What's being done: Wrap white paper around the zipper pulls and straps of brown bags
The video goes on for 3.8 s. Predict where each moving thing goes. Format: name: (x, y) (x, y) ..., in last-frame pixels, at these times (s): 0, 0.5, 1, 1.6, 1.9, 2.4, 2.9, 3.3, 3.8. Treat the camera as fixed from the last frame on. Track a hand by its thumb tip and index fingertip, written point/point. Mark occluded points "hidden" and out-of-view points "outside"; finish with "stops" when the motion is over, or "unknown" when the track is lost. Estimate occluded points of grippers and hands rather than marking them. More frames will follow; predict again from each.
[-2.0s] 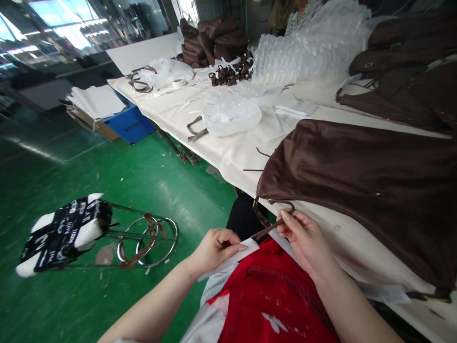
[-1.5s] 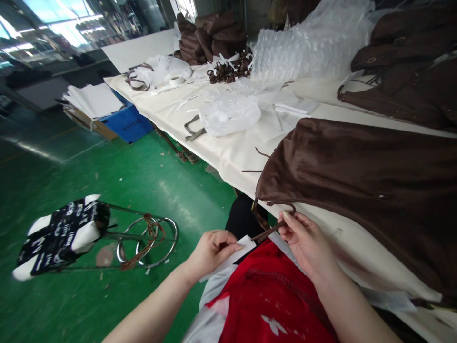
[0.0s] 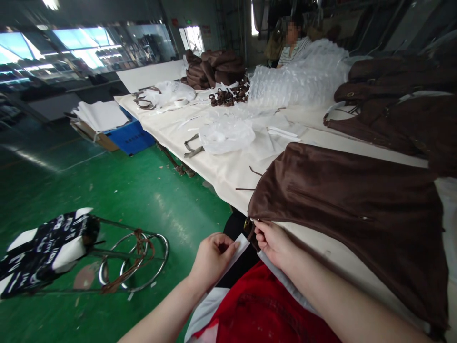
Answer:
white paper sleeve: (228, 260) (230, 255) (234, 263) (230, 270) (230, 266) (234, 255) (239, 248) (249, 228) (250, 225)
left hand: (237, 243)/(232, 251) (240, 237)/(235, 246) (250, 233)/(245, 242) (253, 227)/(247, 242) (248, 229)/(246, 238) (254, 221)/(252, 232) (254, 220)/(254, 226) (252, 220)/(252, 227) (252, 222)/(250, 227)
right hand: (252, 220)/(259, 226) (251, 224)/(253, 226) (251, 221)/(249, 225) (257, 220)/(253, 225) (256, 222)/(254, 223) (258, 223)/(251, 223) (257, 223)/(252, 224) (252, 225)/(250, 227) (255, 226)/(251, 230)

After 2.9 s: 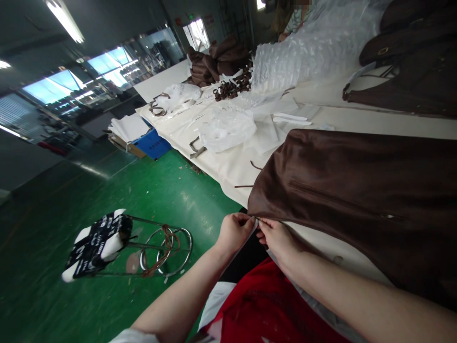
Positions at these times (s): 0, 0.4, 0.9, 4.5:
white paper sleeve: (239, 248) (249, 228) (251, 224) (252, 229)
left hand: (255, 219)/(256, 225) (252, 220)/(253, 226) (252, 221)/(252, 227) (254, 232)/(254, 243)
right hand: (260, 222)/(254, 223) (254, 224)/(251, 226) (256, 225)/(252, 229) (312, 254)/(309, 256)

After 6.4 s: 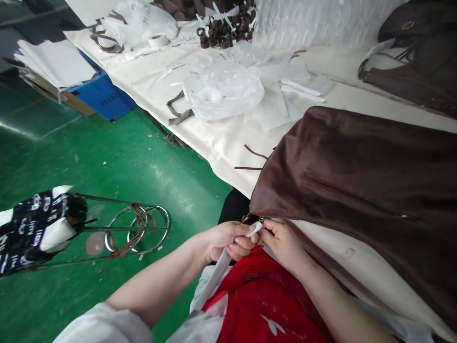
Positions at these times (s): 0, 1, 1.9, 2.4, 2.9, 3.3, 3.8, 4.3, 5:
brown leather bag: (363, 176) (363, 176) (363, 176) (363, 196) (359, 30) (306, 180) (338, 200) stops
white paper sleeve: (224, 261) (255, 229) (245, 252) (251, 227) (268, 237) (286, 249) (310, 263) stops
white paper sleeve: hidden hidden hidden outside outside outside (418, 275) (255, 254) (300, 231)
left hand: (258, 231)/(252, 240) (251, 233)/(254, 233) (262, 242)/(259, 265) (293, 206)/(275, 210) outside (367, 290)/(380, 250) (391, 266)/(372, 243) (285, 226)/(272, 233) (296, 228)/(292, 231)
right hand: (257, 228)/(252, 235) (258, 234)/(259, 244) (262, 235)/(256, 236) (258, 266)/(259, 262) outside outside (415, 336)/(392, 333) (260, 274)/(262, 279) (329, 251)/(297, 238)

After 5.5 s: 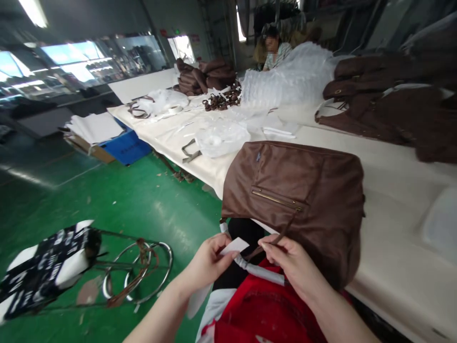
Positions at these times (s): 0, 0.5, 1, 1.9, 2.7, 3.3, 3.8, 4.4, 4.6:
white paper sleeve: (214, 272) (219, 275) (225, 279) (241, 266) (256, 250) (254, 248) (258, 248) (270, 233) (273, 226)
right hand: (265, 242)/(261, 243) (287, 235)/(283, 233) (281, 241)/(278, 240) (276, 234)/(267, 235) (289, 227)/(280, 238) (295, 236)/(289, 221) (291, 236)/(285, 213) (301, 230)/(298, 212) (301, 230)/(297, 213)

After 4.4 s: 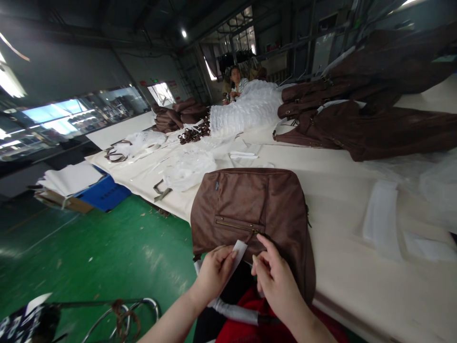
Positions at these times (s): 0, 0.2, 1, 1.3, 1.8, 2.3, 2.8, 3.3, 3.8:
white paper sleeve: (228, 268) (232, 259) (244, 242) (245, 240) (235, 272) (245, 243) (247, 234) stops
left hand: (236, 253)/(241, 258) (238, 248)/(245, 246) (250, 238)/(251, 244) (251, 232)/(251, 242) (243, 242)/(235, 256) (246, 235)/(242, 249) (248, 226)/(248, 237) (251, 231)/(250, 240) (245, 232)/(246, 239)
right hand: (256, 258)/(256, 237) (256, 257)/(255, 238) (255, 256)/(253, 243) (255, 255)/(254, 242) (254, 252)/(253, 238) (254, 252)/(255, 233) (255, 250)/(254, 237) (251, 236)/(249, 246) (250, 234)/(251, 249)

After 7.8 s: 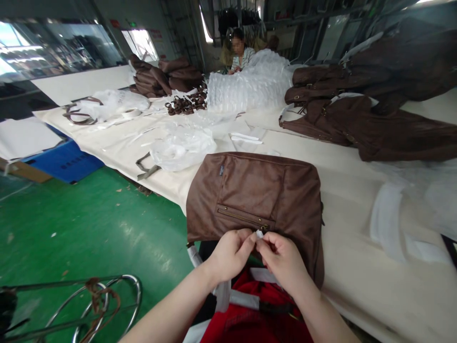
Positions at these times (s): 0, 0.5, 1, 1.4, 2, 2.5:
white paper sleeve: (225, 286) (223, 296) (209, 302) (213, 322) (256, 248) (255, 247)
left hand: (255, 236)/(252, 252) (255, 238)/(252, 250) (255, 251)/(251, 261) (258, 255)/(256, 273) (249, 257)/(251, 242) (247, 253)/(249, 251)
right hand: (256, 239)/(260, 254) (262, 239)/(257, 253) (258, 250)/(251, 257) (250, 247)/(253, 265) (262, 246)/(257, 272) (259, 256)/(257, 267)

